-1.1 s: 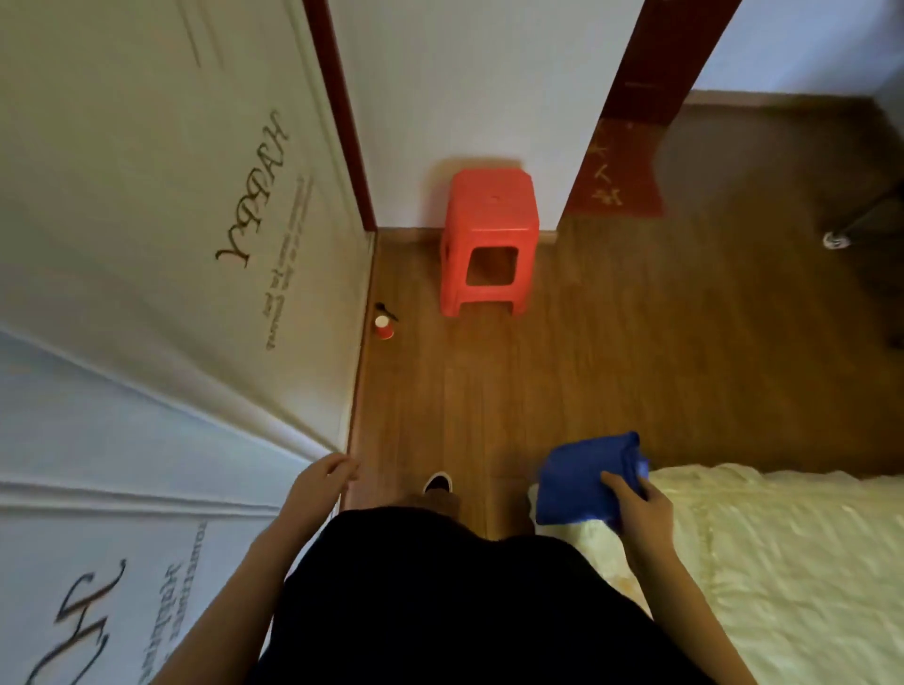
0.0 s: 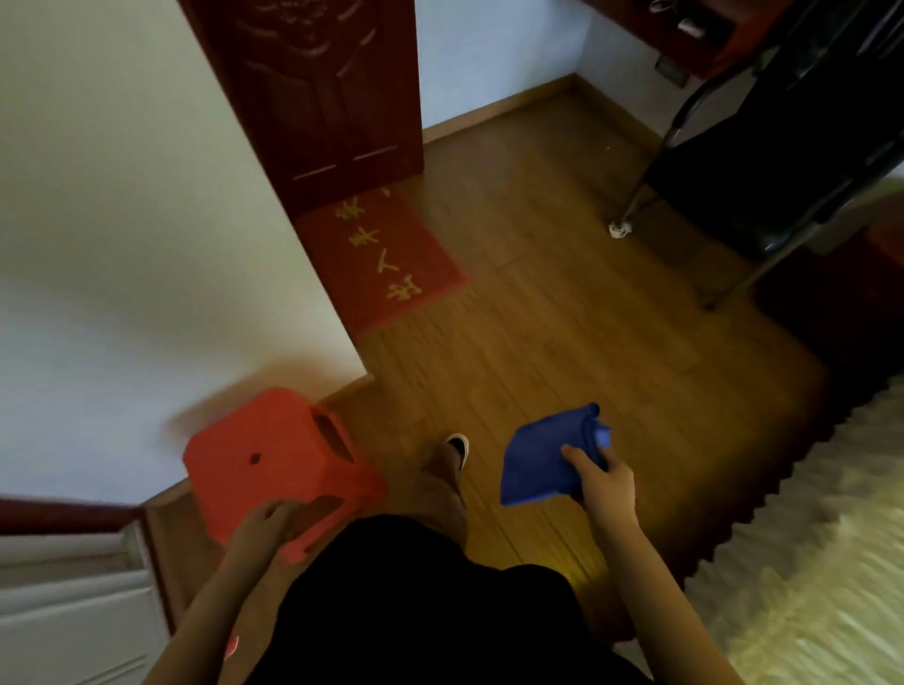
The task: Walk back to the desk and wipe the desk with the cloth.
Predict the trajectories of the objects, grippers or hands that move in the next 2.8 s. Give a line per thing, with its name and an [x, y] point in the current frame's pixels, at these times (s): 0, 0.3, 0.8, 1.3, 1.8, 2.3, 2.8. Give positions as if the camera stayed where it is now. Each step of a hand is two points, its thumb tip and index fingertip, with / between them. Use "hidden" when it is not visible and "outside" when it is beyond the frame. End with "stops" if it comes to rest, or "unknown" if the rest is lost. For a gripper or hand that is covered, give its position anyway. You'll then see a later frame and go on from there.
folded blue cloth: [552, 456] [609, 347] [654, 216] [639, 82] [674, 33] outside outside
left hand: [291, 517]/[305, 517] [396, 311]/[404, 315] [499, 160]/[504, 169] [489, 97]/[496, 99] outside outside outside
right hand: [565, 449]/[570, 441] [620, 338]/[627, 343] [670, 203]/[675, 212] [649, 69]/[654, 77] [684, 23]/[691, 30] outside outside

